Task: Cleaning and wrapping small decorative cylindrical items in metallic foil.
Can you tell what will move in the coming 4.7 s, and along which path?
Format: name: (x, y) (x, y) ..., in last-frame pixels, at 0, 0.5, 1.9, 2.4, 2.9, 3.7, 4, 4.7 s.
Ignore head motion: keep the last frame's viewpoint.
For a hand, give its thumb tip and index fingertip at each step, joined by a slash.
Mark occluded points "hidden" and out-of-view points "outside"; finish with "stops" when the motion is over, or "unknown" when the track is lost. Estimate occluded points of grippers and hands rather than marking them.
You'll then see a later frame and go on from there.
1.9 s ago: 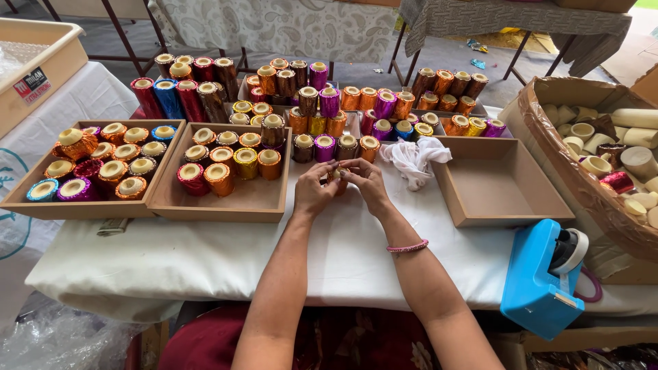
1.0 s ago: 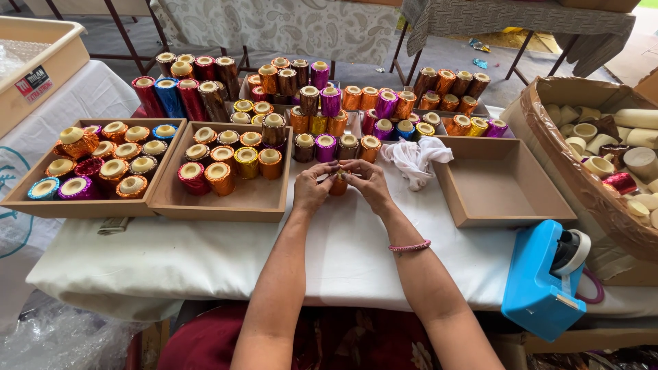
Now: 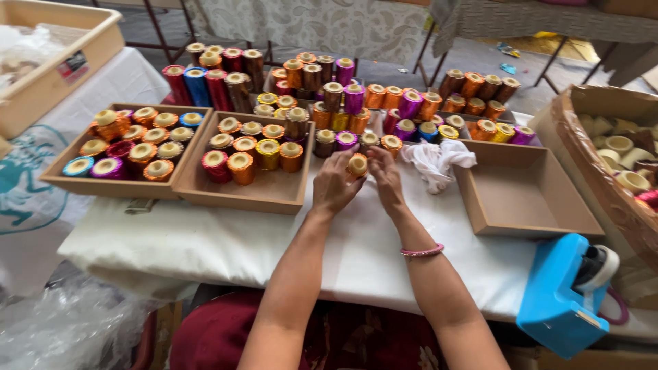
orange foil-wrapped cylinder: (356, 168) (277, 162) (199, 164) hidden hidden (281, 168) stops
bare cream cylinder: hidden hidden hidden hidden hidden hidden outside (565, 94)
left hand: (364, 181)/(356, 148) (288, 167)/(264, 141) (213, 171)/(182, 168) unknown
right hand: (368, 162)/(368, 149) (366, 160)/(373, 150) (366, 185)/(366, 159) (527, 154)/(535, 147) (441, 84)/(460, 61) outside outside (566, 100)/(598, 72)

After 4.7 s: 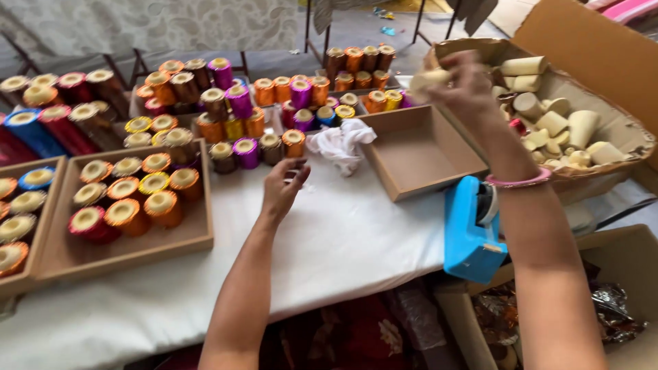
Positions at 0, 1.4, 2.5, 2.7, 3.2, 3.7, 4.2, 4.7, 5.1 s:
bare cream cylinder: (430, 83) (282, 163) (285, 175) (286, 173) (283, 169) (277, 177) (282, 167) (268, 173) (287, 176)
white wiping cloth: (340, 143) (297, 167) (292, 173) (296, 169) (300, 183) (294, 160) (298, 178) (291, 160) (295, 164)
left hand: (311, 172)/(305, 159) (279, 154)/(275, 157) (274, 155)/(278, 169) (273, 156)/(277, 162) (281, 159)/(274, 158) (260, 155)/(277, 165) (282, 162)/(276, 158) (246, 157)/(263, 157) (273, 161)/(276, 162)
right hand: (431, 89)/(450, 61) (296, 164)/(294, 162) (295, 174)/(289, 160) (294, 173)/(291, 162) (298, 166)/(292, 160) (292, 182)/(288, 170) (295, 169)/(288, 166) (289, 184)/(282, 174) (295, 178)/(288, 163)

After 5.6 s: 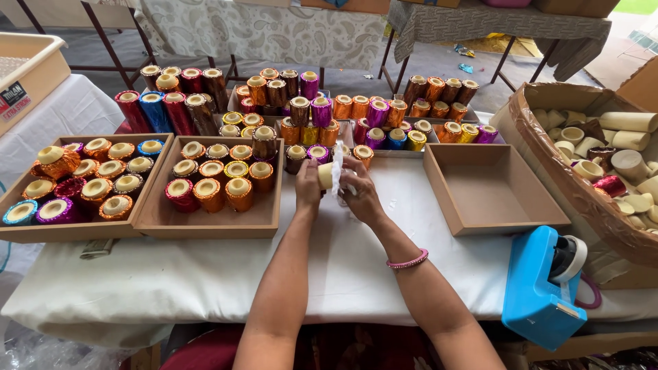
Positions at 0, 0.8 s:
bare cream cylinder: (326, 176) (319, 163)
white wiping cloth: (338, 170) (346, 156)
right hand: (336, 190)/(333, 177) (336, 179)/(340, 160)

